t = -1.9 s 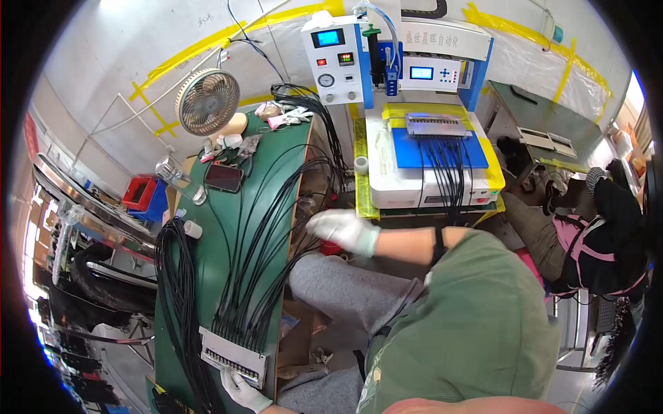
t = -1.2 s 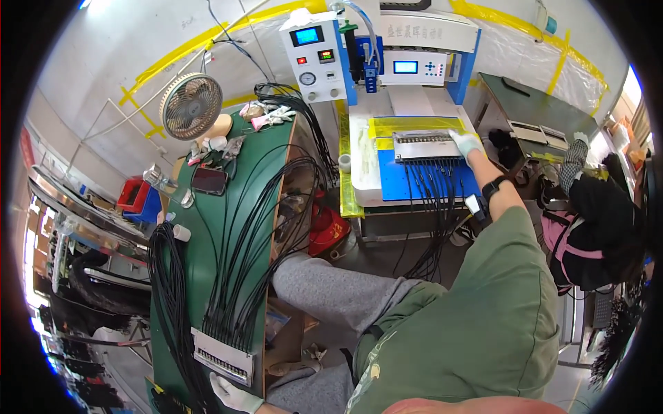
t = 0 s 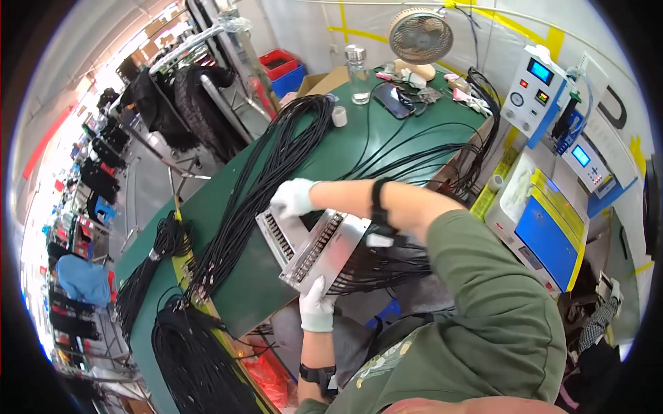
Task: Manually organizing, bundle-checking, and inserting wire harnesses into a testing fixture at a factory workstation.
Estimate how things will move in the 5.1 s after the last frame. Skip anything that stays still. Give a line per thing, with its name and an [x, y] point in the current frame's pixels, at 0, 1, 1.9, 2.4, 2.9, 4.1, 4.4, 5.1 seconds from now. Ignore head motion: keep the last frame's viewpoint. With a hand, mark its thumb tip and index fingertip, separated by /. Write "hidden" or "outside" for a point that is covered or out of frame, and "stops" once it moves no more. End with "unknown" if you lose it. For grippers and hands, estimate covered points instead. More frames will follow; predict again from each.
metal cable fixture with hinged lid: [325, 252] [319, 226] [318, 226] [332, 211] [332, 211] [315, 228] [317, 226] [324, 225]
metal cable fixture with hinged lid: [282, 234] [581, 148] [626, 133] [612, 196] [579, 219] [571, 208] stops
small bunch of black cables: [383, 274] [373, 252] [376, 246] [404, 255] [404, 255] [381, 255] [383, 254] [390, 256]
small bunch of black cables: [399, 168] [514, 213] [561, 220] [550, 235] [548, 263] [551, 247] stops
black smartphone: [394, 101] [394, 101] [394, 101] [401, 129] [386, 116] stops
left hand: [321, 279]/[319, 260] [294, 245]/[292, 227] [276, 232]/[257, 222] [415, 145]/[404, 123] [396, 153]/[389, 134] [285, 250]/[270, 241] [288, 248]/[272, 239] [303, 259]/[281, 239]
right hand: [281, 221]/[278, 207] [612, 149]/[600, 133] [631, 143]/[614, 125] [620, 196]/[607, 178] [594, 228]/[584, 228] [570, 261]/[574, 256] [557, 290]/[567, 270] [517, 189]/[514, 186]

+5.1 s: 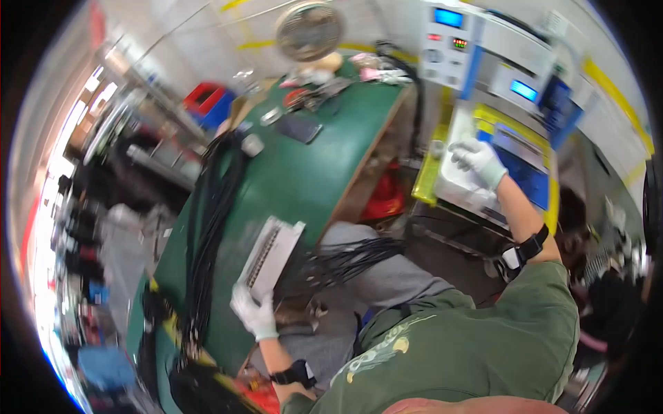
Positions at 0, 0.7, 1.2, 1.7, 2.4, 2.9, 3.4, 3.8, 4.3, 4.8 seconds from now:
metal cable fixture with hinged lid: [270, 257] [265, 255] [247, 304] [260, 289] [270, 285] [264, 282] stops
small bunch of black cables: [350, 259] [326, 258] [326, 252] [317, 261] [323, 271] [352, 252] [269, 279] [208, 255] hidden hidden
small roll of clear wrapping film: [252, 145] [252, 145] [252, 145] [252, 145] [252, 145] [252, 145] [252, 145] [252, 145] [248, 140] [266, 156]
left hand: [266, 292]/[240, 281] [283, 292]/[248, 281] [228, 350]/[215, 345] [280, 299]/[248, 281] [283, 301]/[253, 282] [318, 300]/[281, 272] [175, 329]/[184, 316] [163, 342]/[173, 336] [209, 270]/[176, 250] [213, 187]/[197, 190]
right hand: [455, 154]/[451, 151] [280, 217]/[291, 216] [360, 237]/[358, 228] [313, 280]/[304, 278] [323, 289]/[324, 295] [353, 276]/[352, 281] [346, 214]/[338, 206] [214, 190]/[207, 188] [248, 159]/[241, 132] [265, 164]/[261, 148]

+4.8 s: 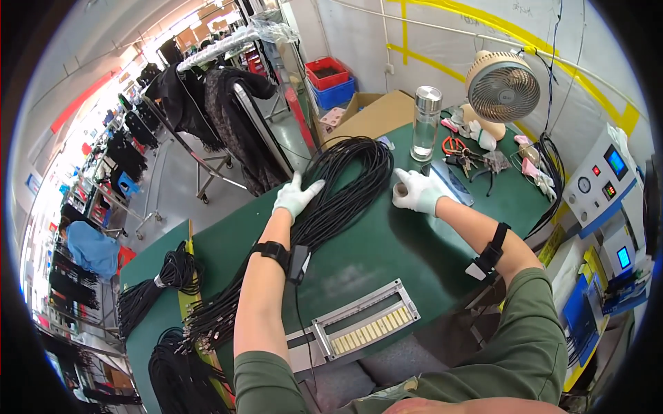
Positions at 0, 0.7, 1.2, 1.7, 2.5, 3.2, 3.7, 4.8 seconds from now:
long looped black cable bundle: [300, 228] [316, 256] [327, 258] [327, 258] [313, 256] [300, 270] [292, 277] [306, 260]
small roll of clear wrapping film: [402, 190] [431, 224] [409, 259] [415, 265] [373, 191] [366, 216] [372, 212] [378, 254]
left hand: [322, 185]/[298, 173] [370, 245]/[361, 212] [398, 274]/[395, 269] [398, 289]/[398, 285] [364, 254]/[364, 254] [363, 238]/[365, 239] [367, 244]/[365, 247] [363, 223]/[362, 224]
right hand: [395, 198]/[397, 176] [439, 208]/[427, 219] [420, 256]/[409, 254] [422, 265]/[405, 254] [374, 199]/[380, 192] [365, 225]/[371, 219] [369, 218]/[374, 221] [391, 196]/[387, 193]

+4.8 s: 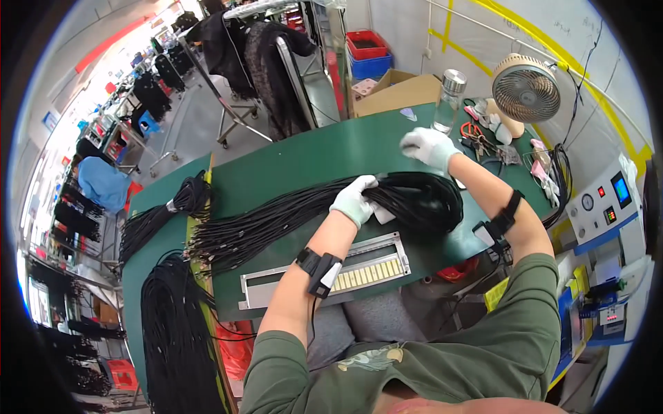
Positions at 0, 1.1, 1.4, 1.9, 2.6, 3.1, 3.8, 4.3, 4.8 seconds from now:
long looped black cable bundle: [316, 205] [319, 203] [316, 203] [321, 206] [328, 201] [331, 206] [337, 204] [317, 206] [309, 207]
small roll of clear wrapping film: [382, 213] [378, 219] [376, 211] [377, 168] [382, 181] [384, 214] [385, 180] [379, 220] [360, 198]
left hand: [374, 182]/[373, 183] [369, 180]/[370, 185] [365, 181]/[369, 184] [379, 204]/[379, 203] [382, 189]/[381, 180] [381, 198]/[389, 215] [379, 202]/[386, 195] [378, 206]/[382, 207] [352, 190]/[355, 174]
right hand: [404, 162]/[401, 159] [383, 218]/[376, 202] [380, 226]/[374, 198] [381, 182]/[378, 161] [377, 184]/[378, 186] [393, 218]/[393, 205] [386, 185]/[384, 178] [367, 203]/[375, 187] [365, 195]/[360, 181]

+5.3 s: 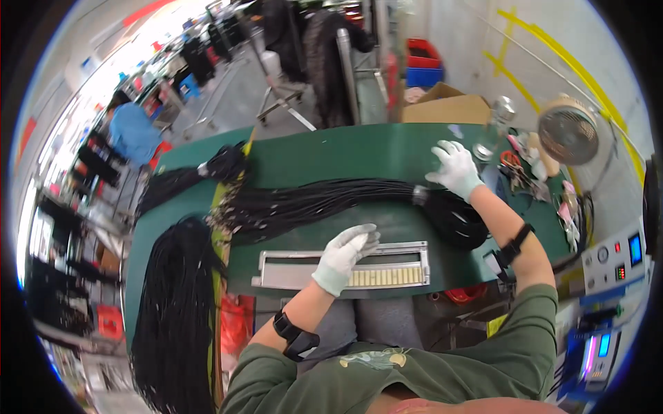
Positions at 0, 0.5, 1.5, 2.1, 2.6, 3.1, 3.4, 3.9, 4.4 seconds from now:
metal cable fixture with hinged lid: [350, 267] [350, 267] [350, 267] [373, 246] [331, 244] [314, 266] [310, 275] stops
long looped black cable bundle: [347, 195] [350, 221] [185, 183] stops
large pile of black cables: [174, 310] [174, 310] [174, 310] [174, 310] [174, 310] [174, 310] [189, 333] [200, 318] [191, 333]
left hand: [358, 230]/[366, 219] [272, 212]/[302, 192] [186, 309]/[188, 288] [303, 249]/[297, 240] [257, 307]/[247, 297] [204, 369]/[175, 354] [182, 385]/[157, 377] [197, 370]/[177, 358] [179, 293]/[156, 284]
right hand: [432, 176]/[436, 158] [450, 260]/[452, 226] [237, 199]/[226, 177] [378, 281]/[368, 253] [345, 227]/[333, 208] [289, 238]/[275, 219] [235, 238]/[229, 216] [212, 228]/[219, 212] [297, 191]/[291, 174]

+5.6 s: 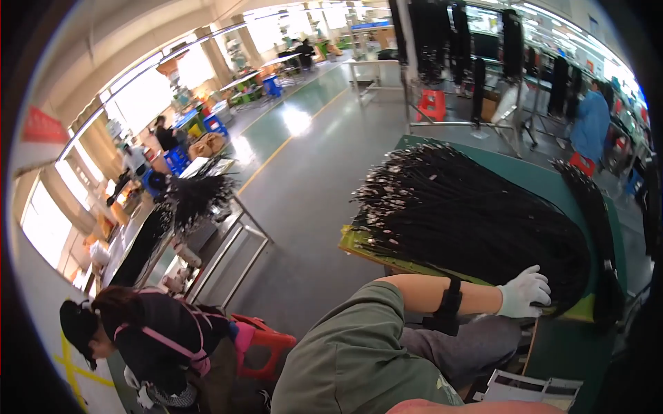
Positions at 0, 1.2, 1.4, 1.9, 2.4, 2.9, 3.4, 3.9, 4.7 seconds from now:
large pile of black cables: [471, 223] [476, 212] [476, 208] [478, 233] [467, 238] [480, 235] [483, 226] [488, 213] [471, 202]
left hand: [533, 314]/[542, 305] [558, 289]/[583, 258] [558, 286]/[581, 255] [493, 331]/[499, 320] [489, 344]/[494, 339] [424, 186]/[429, 175] [445, 252]/[469, 209] [457, 233]/[472, 203] [576, 269]/[586, 243]

